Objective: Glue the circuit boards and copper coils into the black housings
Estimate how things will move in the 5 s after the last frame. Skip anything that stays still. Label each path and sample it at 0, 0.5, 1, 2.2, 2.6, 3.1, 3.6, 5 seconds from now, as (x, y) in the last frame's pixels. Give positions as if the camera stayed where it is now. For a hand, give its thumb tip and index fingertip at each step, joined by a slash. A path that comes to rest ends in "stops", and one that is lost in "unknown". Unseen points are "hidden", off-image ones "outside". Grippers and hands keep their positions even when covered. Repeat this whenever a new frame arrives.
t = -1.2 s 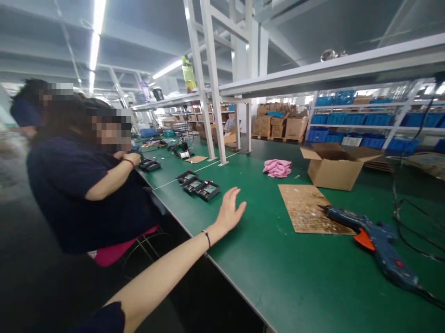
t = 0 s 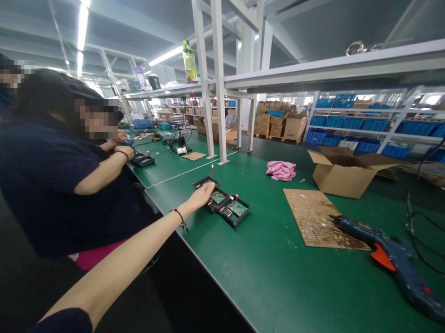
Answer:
white glue tube: hidden outside outside (282, 202) (284, 218) (271, 215) stops
blue hot glue gun with orange trigger: (386, 252) (386, 252) (386, 252) (386, 252) (382, 239) outside hidden hidden
row of black housings with circuit boards: (220, 200) (291, 261) (325, 285) outside stops
left hand: (214, 184)/(214, 186) (254, 220)/(252, 210) (271, 243)/(271, 232) (295, 209)/(287, 216) (298, 223)/(296, 230) (283, 210)/(279, 215) (279, 210)/(276, 214) (280, 210)/(280, 216)

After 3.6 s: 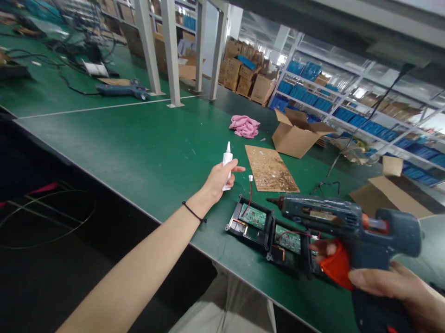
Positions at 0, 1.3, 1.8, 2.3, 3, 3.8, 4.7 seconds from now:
blue hot glue gun with orange trigger: hidden hidden (317, 248) (374, 278) (374, 287) outside (427, 307)

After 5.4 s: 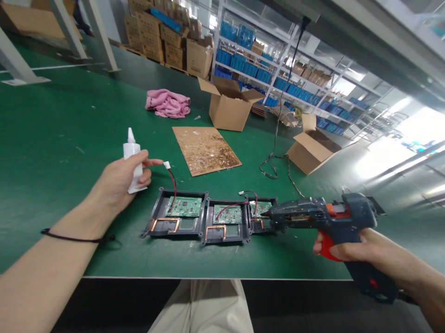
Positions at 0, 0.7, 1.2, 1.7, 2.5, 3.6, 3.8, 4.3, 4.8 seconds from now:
white glue tube: (133, 162) (132, 164) (127, 162) (166, 169) (232, 203) (182, 217) stops
blue hot glue gun with orange trigger: (332, 222) (256, 153) (240, 162) stops
left hand: (152, 158)/(148, 160) (152, 154)/(161, 165) (145, 149)/(157, 161) (160, 142)/(191, 165) (131, 152)/(135, 145) (157, 151)/(161, 146) stops
right hand: (332, 249)/(320, 241) (251, 154)/(255, 164) (244, 157)/(250, 167) (182, 203)/(176, 215) (247, 206)/(245, 197) (196, 220)/(186, 214) (198, 220)/(185, 217) (197, 223)/(186, 217) (196, 217)/(188, 214)

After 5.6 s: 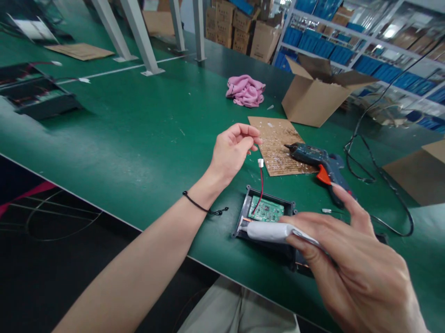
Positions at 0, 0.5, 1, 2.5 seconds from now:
white glue tube: (278, 232) (309, 221) (397, 279) (360, 266)
right hand: (295, 240)/(283, 236) (334, 227)/(316, 210) (435, 303)/(424, 277) (381, 275)/(371, 264)

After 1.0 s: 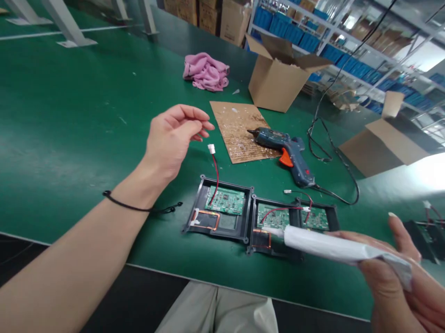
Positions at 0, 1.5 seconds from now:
white glue tube: (334, 249) (306, 242)
right hand: (361, 263)/(352, 243) (323, 247)/(315, 238)

